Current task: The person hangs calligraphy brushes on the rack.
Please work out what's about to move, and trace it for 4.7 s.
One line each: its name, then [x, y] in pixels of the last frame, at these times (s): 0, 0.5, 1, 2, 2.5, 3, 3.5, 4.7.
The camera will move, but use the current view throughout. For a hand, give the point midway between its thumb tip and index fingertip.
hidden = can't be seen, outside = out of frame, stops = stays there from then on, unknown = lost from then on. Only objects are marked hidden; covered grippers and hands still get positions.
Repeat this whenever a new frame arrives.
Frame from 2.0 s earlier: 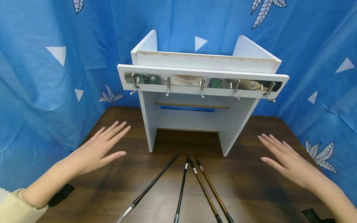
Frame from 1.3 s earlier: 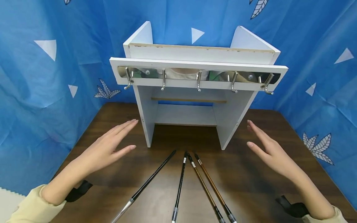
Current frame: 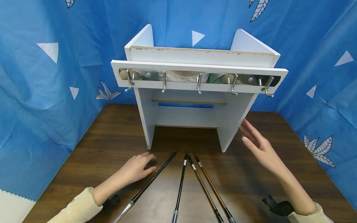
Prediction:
black calligraphy brush: [146, 187] [146, 187] [148, 186] [148, 179] [150, 168] [152, 160] [152, 157] [152, 145]
left hand: [155, 166] [158, 169] [161, 171] [158, 164] [157, 155] [156, 152] [155, 149] [156, 139]

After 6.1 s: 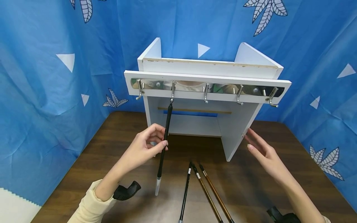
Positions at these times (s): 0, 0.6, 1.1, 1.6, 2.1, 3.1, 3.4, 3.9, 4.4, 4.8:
black calligraphy brush: [164, 147] [164, 147] [165, 146] [165, 145] [167, 142] [170, 133] [170, 132] stops
left hand: [166, 140] [166, 139] [167, 139] [167, 136] [168, 135] [169, 131] [169, 130] [170, 130] [170, 132] [169, 134]

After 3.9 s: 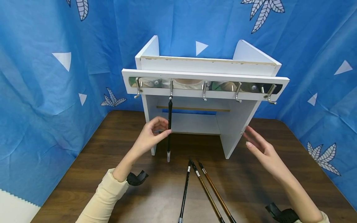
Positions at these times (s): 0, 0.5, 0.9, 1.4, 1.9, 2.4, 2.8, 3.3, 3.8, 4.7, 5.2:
black calligraphy brush with white label: [184, 201] [184, 201] [184, 201] [184, 201] [184, 201] [184, 201] [184, 201] [184, 201] [185, 201] [177, 203] [172, 203]
left hand: [169, 129] [169, 131] [168, 133] [166, 140] [164, 156] [171, 169] [180, 178] [188, 177] [191, 177] [185, 181] [181, 185]

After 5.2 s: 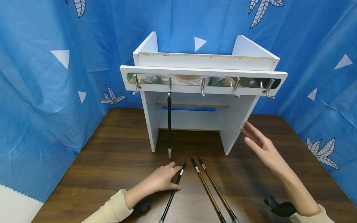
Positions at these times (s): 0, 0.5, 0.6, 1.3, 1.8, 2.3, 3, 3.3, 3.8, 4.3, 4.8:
black calligraphy brush with white label: [171, 198] [167, 198] [166, 198] [165, 198] [165, 198] [169, 199] [170, 194] [171, 192] [172, 186] [171, 181] [170, 177]
left hand: [181, 180] [180, 180] [179, 181] [177, 181] [180, 182] [182, 185] [181, 179] [181, 177] [179, 172] [177, 168] [176, 165]

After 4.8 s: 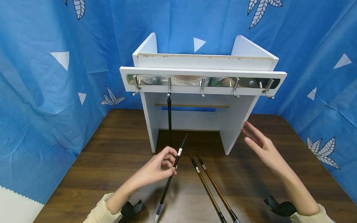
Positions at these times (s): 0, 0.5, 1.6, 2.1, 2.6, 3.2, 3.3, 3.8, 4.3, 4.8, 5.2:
black calligraphy brush with white label: [170, 178] [167, 173] [162, 164] [157, 159] [152, 155] [148, 152] [147, 150] [143, 146] [139, 143] [138, 140] [137, 139]
left hand: [176, 165] [171, 161] [164, 153] [157, 149] [151, 145] [146, 140] [145, 139] [140, 135] [135, 132] [133, 129] [133, 127]

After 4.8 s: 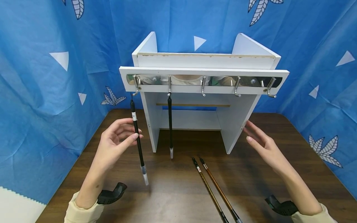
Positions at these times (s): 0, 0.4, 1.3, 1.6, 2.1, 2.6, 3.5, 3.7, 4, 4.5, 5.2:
black calligraphy brush with white label: [138, 141] [138, 139] [139, 139] [139, 139] [139, 139] [140, 138] [142, 132] [141, 130] [142, 128] stops
left hand: [134, 129] [134, 128] [135, 127] [135, 127] [135, 126] [136, 125] [138, 124] [138, 123] [139, 122] [141, 123] [142, 125]

